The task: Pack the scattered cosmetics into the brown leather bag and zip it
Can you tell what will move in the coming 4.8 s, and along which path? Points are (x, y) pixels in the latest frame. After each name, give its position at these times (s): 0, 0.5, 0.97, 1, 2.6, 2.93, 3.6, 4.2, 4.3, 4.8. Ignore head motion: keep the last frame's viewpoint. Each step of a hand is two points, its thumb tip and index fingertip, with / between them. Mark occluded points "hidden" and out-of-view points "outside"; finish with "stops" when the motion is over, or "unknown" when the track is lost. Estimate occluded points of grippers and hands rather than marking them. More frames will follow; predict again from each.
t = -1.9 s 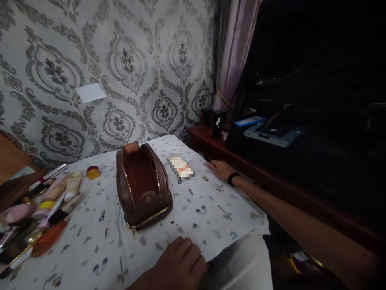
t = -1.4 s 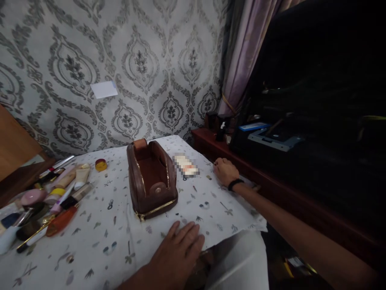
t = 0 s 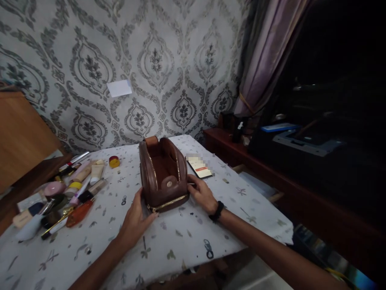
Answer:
slim black cosmetic tube: hidden hidden hidden hidden hidden hidden hidden (84, 162) (93, 164) (93, 167)
left hand: (155, 211)/(143, 187) (155, 210)/(143, 189) (154, 211)/(143, 189) (154, 211)/(143, 189) (120, 225)/(122, 208) (92, 190)/(95, 186) (71, 169)/(69, 167) (87, 168)/(89, 164) (95, 170)/(97, 167) (117, 162)/(116, 156)

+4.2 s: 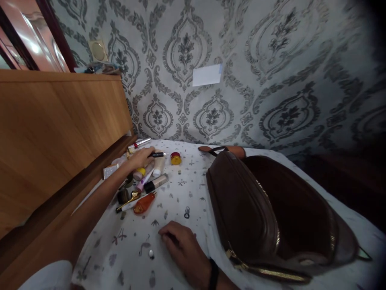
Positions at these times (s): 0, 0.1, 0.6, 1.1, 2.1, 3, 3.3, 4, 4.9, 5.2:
square gold compact with black and glitter faces: (110, 172) (110, 172) (110, 172) (110, 172) (110, 172) hidden hidden (133, 193) (170, 229) (171, 229)
slim black cosmetic tube: (157, 155) (165, 160) (165, 164) (165, 167) stops
beige jar with navy lid: (103, 191) (103, 191) (103, 191) (103, 191) (103, 191) (103, 191) (103, 191) (103, 191) (102, 178) (101, 169)
left hand: (153, 158)/(154, 155) (159, 163)/(161, 160) (180, 161)/(180, 154) (176, 156)/(176, 150) (152, 165)/(152, 167) (120, 171)/(120, 168) (112, 179)/(110, 169) (139, 193)/(140, 188) (106, 185)/(105, 174) (104, 169)/(104, 159)
right hand: (166, 237)/(159, 239) (167, 238)/(159, 239) (167, 238)/(160, 241) (167, 238)/(160, 241) (166, 238)/(160, 243) (166, 239)/(160, 243) (165, 240)/(159, 244) (174, 219)/(165, 209) (171, 220)/(171, 206) (170, 221)/(170, 209)

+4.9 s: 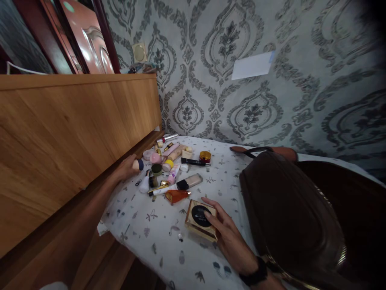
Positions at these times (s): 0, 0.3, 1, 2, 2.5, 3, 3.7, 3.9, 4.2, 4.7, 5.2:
square gold compact with black and glitter faces: (201, 219) (202, 219) (201, 220) (201, 220) (201, 214) (202, 214) (205, 210) (204, 212) (205, 208) stops
round pink compact: (156, 159) (156, 159) (157, 159) hidden hidden hidden hidden hidden (165, 153) (172, 167) (171, 175)
beige jar with navy lid: (138, 164) (137, 157) hidden (139, 164) hidden hidden (137, 163) stops
left hand: (141, 171)/(140, 162) (140, 157)/(139, 149) (156, 164)/(161, 158) (151, 153)/(154, 150) (156, 156)/(151, 150) (158, 152)/(149, 146) (162, 150)/(158, 149) (158, 151)/(153, 148) (167, 157)/(166, 146) (175, 180)/(177, 168) (206, 220)/(207, 194)
right hand: (205, 209)/(201, 199) (204, 210)/(201, 201) (204, 210)/(201, 203) (206, 210)/(203, 203) (206, 209)/(205, 195) (209, 208)/(207, 193) (213, 208)/(211, 195) (212, 208)/(210, 195) (213, 208)/(215, 193) (214, 211)/(216, 194) (221, 208)/(216, 194)

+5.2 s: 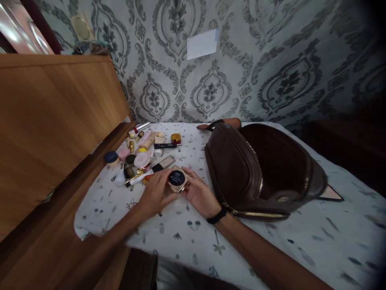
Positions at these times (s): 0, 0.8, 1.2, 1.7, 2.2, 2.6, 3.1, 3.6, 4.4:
square gold compact with black and glitter faces: (177, 180) (174, 182) (179, 191) (181, 193) (177, 191) (181, 188) (217, 185) (377, 129) (223, 214)
round pink compact: (142, 160) (142, 160) (142, 159) (159, 165) (156, 177) (157, 197) (173, 199) (186, 203) (176, 183)
left hand: (177, 191)/(175, 169) (157, 166)/(165, 179) (147, 164)/(139, 153) (151, 161)/(157, 157) (147, 170)/(156, 172) (154, 186)/(158, 185) (169, 187)/(170, 183) (186, 196)/(182, 191) (171, 172)/(177, 169)
right hand: (187, 177)/(183, 167) (182, 178)/(179, 177) (185, 182)/(181, 182) (181, 184)/(177, 175) (174, 202)/(174, 175) (176, 196)/(177, 173) (196, 204)/(205, 159) (377, 114)/(327, 115) (212, 225)/(213, 188)

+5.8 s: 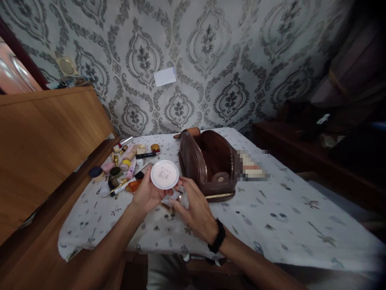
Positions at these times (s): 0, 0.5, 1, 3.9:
round pink compact: (165, 175) (193, 177) (213, 172) (199, 148)
left hand: (151, 161)/(174, 168) (172, 156)/(193, 161) (211, 196)/(201, 144) (196, 174)/(204, 159)
right hand: (171, 197)/(173, 182) (190, 179)/(193, 159) (210, 185)/(208, 152) (190, 153)/(192, 151)

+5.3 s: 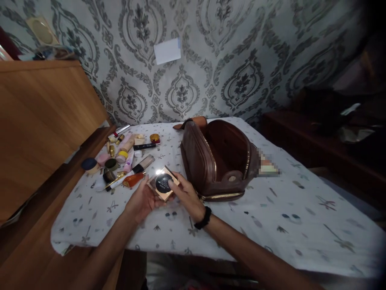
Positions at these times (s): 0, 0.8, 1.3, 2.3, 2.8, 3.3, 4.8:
square gold compact with black and glitter faces: (163, 184) (163, 185) (164, 184) (169, 182) (190, 188) (276, 218) (268, 124)
left hand: (152, 175)/(167, 178) (148, 173)/(165, 178) (150, 176)/(159, 177) (160, 196)/(155, 175) (171, 202)/(164, 177) (201, 196)/(205, 167) (203, 176)/(220, 160)
right hand: (168, 180)/(163, 174) (175, 178)/(165, 175) (178, 177)/(168, 172) (182, 176)/(164, 179) (218, 192)/(183, 177) (297, 239)/(228, 189) (263, 128)/(245, 131)

